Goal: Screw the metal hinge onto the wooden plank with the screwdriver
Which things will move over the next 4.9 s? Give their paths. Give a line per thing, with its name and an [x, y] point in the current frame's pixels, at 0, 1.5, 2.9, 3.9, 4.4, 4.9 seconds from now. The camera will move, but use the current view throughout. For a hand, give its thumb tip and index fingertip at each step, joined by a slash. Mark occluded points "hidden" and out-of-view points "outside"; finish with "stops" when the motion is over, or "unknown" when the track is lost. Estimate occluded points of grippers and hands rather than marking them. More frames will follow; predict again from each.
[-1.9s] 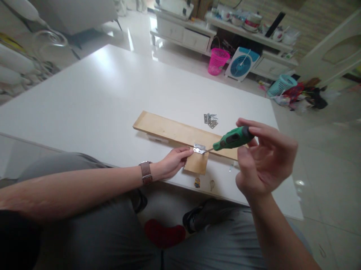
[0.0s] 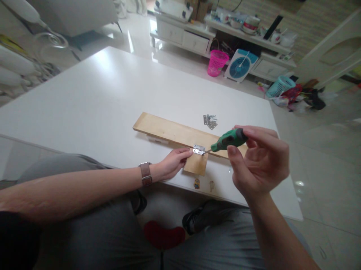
right hand: [226, 150]/[246, 131] [227, 150]/[244, 132] [237, 149]/[243, 130] [229, 150]/[244, 131] stops

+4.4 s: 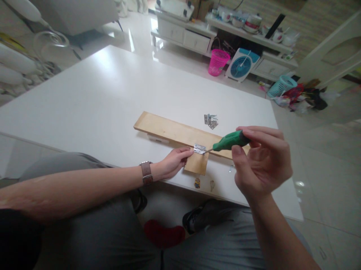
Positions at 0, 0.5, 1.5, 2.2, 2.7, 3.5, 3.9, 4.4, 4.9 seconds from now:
green-handled screwdriver: [226, 143] [226, 142] [226, 144] [266, 144] [252, 160] [246, 161] [256, 164] [271, 164] [263, 167]
small silver screw: [230, 171] [230, 171] [230, 171] [230, 171] [230, 171] [230, 171] [230, 170] [224, 170] [209, 175]
left hand: [196, 152]/[197, 154] [197, 152]/[197, 154] [196, 152]/[198, 153] [196, 152]/[197, 154] [198, 154]/[197, 154] [197, 156]/[198, 154] [190, 155]/[186, 151] [196, 169]/[197, 161] [205, 181]/[209, 170]
right hand: [232, 148]/[245, 131] [231, 149]/[246, 132] [226, 147]/[247, 134] [276, 139]/[346, 132] [252, 166]/[268, 155] [246, 167]/[251, 158] [259, 166]/[280, 158] [288, 164]/[347, 160] [284, 168]/[317, 159]

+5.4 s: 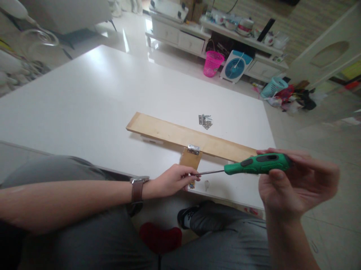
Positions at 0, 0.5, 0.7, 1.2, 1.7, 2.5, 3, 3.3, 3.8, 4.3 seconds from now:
green-handled screwdriver: [249, 166] [249, 165] [247, 163] [245, 155] [242, 146] [220, 144] stops
small silver screw: [197, 175] [198, 177] [199, 178] [190, 176] [186, 154] [180, 154] stops
left hand: [197, 178]/[200, 182] [197, 179]/[200, 184] [197, 182]/[199, 188] [193, 186]/[199, 177] [184, 158]/[181, 153] [189, 154]/[186, 157] stops
right hand: [265, 167]/[298, 159] [264, 165]/[296, 158] [263, 162]/[292, 152] [251, 154]/[296, 140] [243, 151]/[307, 143] [218, 154]/[262, 139] [219, 154]/[266, 139] [219, 154]/[265, 139] [219, 153]/[270, 144] [219, 152]/[265, 143]

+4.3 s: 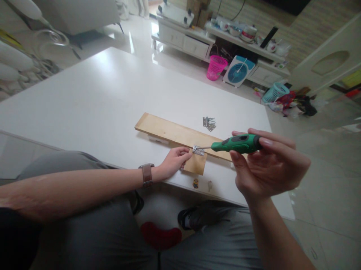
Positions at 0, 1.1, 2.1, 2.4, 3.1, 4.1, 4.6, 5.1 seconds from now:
green-handled screwdriver: [229, 145] [228, 147] [222, 144] [221, 141] [217, 143] [215, 139] [219, 142] [216, 139]
right hand: [226, 151]/[272, 143] [225, 155]/[271, 147] [220, 152]/[253, 139] [216, 149]/[248, 133] [219, 150]/[236, 134] [216, 142]/[230, 128] [231, 146]/[225, 119] [228, 144]/[233, 121]

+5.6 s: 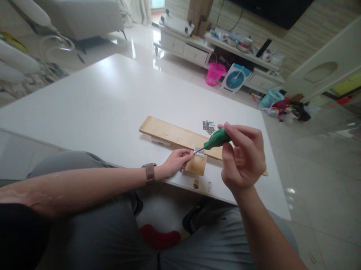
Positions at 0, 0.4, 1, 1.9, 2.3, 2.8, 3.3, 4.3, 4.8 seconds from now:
right hand: [225, 146]/[227, 124] [222, 147]/[226, 130] [222, 145]/[225, 127] [221, 146]/[227, 130] [220, 146]/[227, 128] [218, 145]/[229, 130] [215, 144]/[228, 133] [219, 148]/[225, 130] [216, 147]/[223, 132]

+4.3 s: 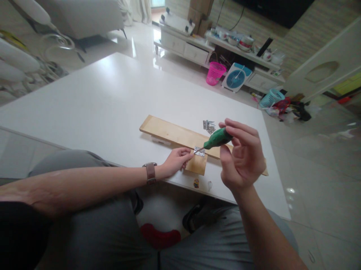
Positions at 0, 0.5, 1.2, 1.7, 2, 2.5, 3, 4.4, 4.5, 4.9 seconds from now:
right hand: [220, 147]/[226, 129] [217, 147]/[224, 132] [217, 147]/[224, 132] [219, 148]/[223, 132] [214, 146]/[221, 134] stops

